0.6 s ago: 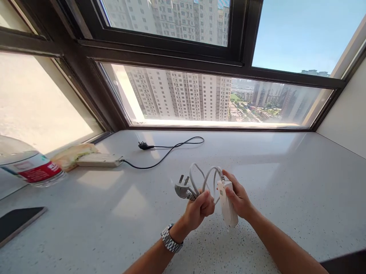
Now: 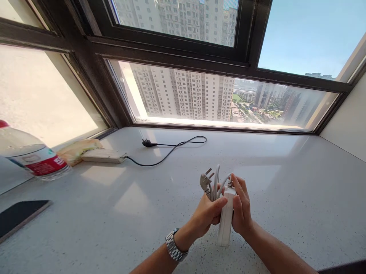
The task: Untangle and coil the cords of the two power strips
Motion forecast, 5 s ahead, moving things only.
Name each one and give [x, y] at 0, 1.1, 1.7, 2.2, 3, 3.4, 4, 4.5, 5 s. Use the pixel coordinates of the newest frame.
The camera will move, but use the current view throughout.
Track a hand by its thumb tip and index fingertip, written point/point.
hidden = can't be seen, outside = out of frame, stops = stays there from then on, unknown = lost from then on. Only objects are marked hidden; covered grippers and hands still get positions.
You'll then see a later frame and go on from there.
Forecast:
white power strip with blue sockets and grey cord: [226, 217] [206, 210] [218, 198] [228, 195] [248, 172] [278, 167] [313, 173] [308, 170] [308, 170]
beige power strip with black cord: [103, 156] [103, 156] [103, 156] [103, 156] [103, 156] [103, 156] [103, 156] [115, 157] [126, 159]
left hand: [228, 198]/[225, 196] [209, 183]/[217, 194] [219, 185]/[213, 177] [229, 218]/[230, 182] [206, 177]/[199, 187] [204, 178]/[197, 187] [197, 176]/[194, 181] [182, 171]/[176, 163] [163, 168]/[158, 163]
right hand: [238, 198]/[233, 175] [230, 184]/[225, 182] [235, 176]/[239, 181] [222, 192]/[222, 176] [237, 184]/[234, 176] [266, 171]/[264, 165] [294, 169]/[296, 165] [260, 170]/[262, 166] [241, 178]/[240, 178]

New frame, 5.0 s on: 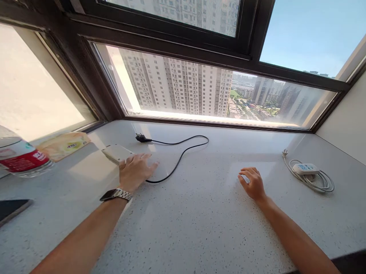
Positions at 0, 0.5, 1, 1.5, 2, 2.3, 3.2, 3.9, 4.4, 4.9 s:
beige power strip with black cord: [118, 155] [124, 157] [130, 157] [129, 159] [139, 159] [136, 156] [146, 165] [146, 164] [192, 169] [232, 177]
left hand: [159, 165]/[154, 159] [197, 157]/[190, 150] [208, 174]/[208, 174] [204, 201]/[203, 203] [207, 186]/[211, 192] [179, 158]/[185, 159] [218, 180]/[209, 191] [220, 179]/[212, 191] unknown
right hand: [240, 176]/[239, 176] [224, 178]/[221, 181] [223, 171]/[220, 170] [257, 159]/[252, 160] [238, 173]/[230, 179] [221, 201]/[216, 199] [257, 166]/[249, 163] [210, 200]/[224, 207] [221, 194]/[235, 197] [234, 179]/[235, 191]

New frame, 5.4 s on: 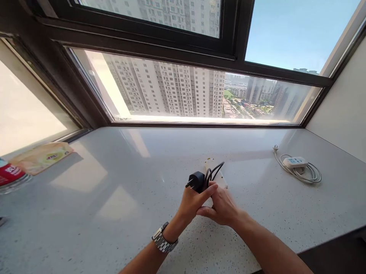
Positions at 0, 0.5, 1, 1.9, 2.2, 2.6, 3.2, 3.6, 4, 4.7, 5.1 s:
beige power strip with black cord: [216, 175] [219, 179] [232, 196] [242, 184] [242, 183] [241, 183] [240, 182] [236, 182] [227, 183] [229, 172] [248, 156]
left hand: [216, 186]/[210, 189] [198, 178]/[188, 197] [197, 173]/[191, 189] [206, 192]/[206, 172] [203, 184]/[200, 175] [221, 200]/[224, 180] [215, 186]/[217, 183] [215, 188]/[216, 187] [212, 198]/[210, 200] [202, 189]/[207, 173] [205, 185]/[208, 179]
right hand: [194, 211]/[202, 193] [205, 196]/[212, 175] [204, 192]/[208, 177] [215, 197]/[217, 190] [217, 204]/[216, 189] [217, 199]/[217, 190] [230, 194]/[228, 182] [240, 187]/[234, 176] [236, 187]/[220, 178] [209, 190]/[205, 186] [240, 166]/[235, 163]

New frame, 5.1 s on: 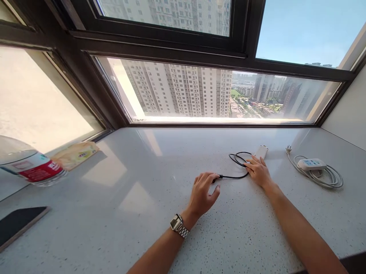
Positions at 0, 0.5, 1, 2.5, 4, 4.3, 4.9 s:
white power strip with blue sockets and grey cord: [312, 164] [312, 164] [312, 164] [305, 162] [283, 169] [276, 172] [287, 151]
beige power strip with black cord: [259, 156] [283, 146] [283, 145] [284, 146] [283, 144] [283, 144] [301, 149]
left hand: [217, 184]/[219, 179] [218, 183]/[221, 180] [220, 184]/[222, 182] [219, 183]/[221, 185] [222, 179]/[218, 180] [203, 173]/[196, 172] [123, 170]/[109, 174]
right hand: [250, 166]/[244, 163] [247, 163]/[246, 159] [236, 173]/[232, 171] [272, 159]/[271, 162] [221, 191]/[216, 180] [234, 184]/[231, 181] [273, 161]/[275, 165]

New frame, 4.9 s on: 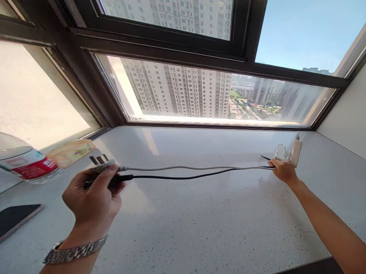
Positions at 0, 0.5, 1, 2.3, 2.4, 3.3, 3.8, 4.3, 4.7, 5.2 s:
white power strip with blue sockets and grey cord: [281, 154] [304, 177] [303, 179] [301, 181] [302, 183] [305, 180] [296, 183] [293, 184] [292, 183] [289, 183]
beige power strip with black cord: [296, 152] [282, 155] [282, 154] [281, 159] [280, 160] [278, 164] stops
left hand: [121, 169]/[107, 173] [126, 170]/[113, 176] [177, 169]/[165, 172] [105, 158]/[108, 185] [134, 165]/[133, 186] [215, 181]/[211, 180] [207, 169]/[208, 172] [179, 160]/[194, 167] [182, 162]/[193, 179] [188, 173]/[203, 192]
right hand: [269, 164]/[271, 167] [280, 170]/[277, 171] [202, 205]/[214, 164] [236, 186]/[246, 189] [234, 186]/[242, 190] [226, 179]/[226, 188] [210, 195]/[214, 201] [216, 178]/[219, 188] [220, 173]/[225, 181] [208, 195]/[209, 175]

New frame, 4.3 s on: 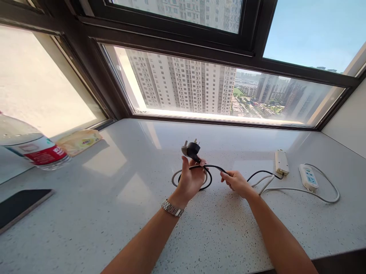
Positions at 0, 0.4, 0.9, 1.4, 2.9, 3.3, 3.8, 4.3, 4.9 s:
left hand: [185, 153]/[199, 160] [188, 155]/[198, 172] [193, 166]/[207, 186] [225, 181]/[225, 178] [215, 176]/[212, 166] [215, 177]/[210, 170] [213, 171]/[209, 172] [231, 188]/[228, 181] [219, 167]/[219, 168]
right hand: [220, 172]/[222, 182] [224, 167]/[229, 176] [211, 189]/[213, 169] [222, 170]/[221, 174] [214, 190]/[221, 193] [215, 187]/[216, 183] [218, 181]/[223, 184] [228, 166]/[231, 173] [209, 195]/[211, 168]

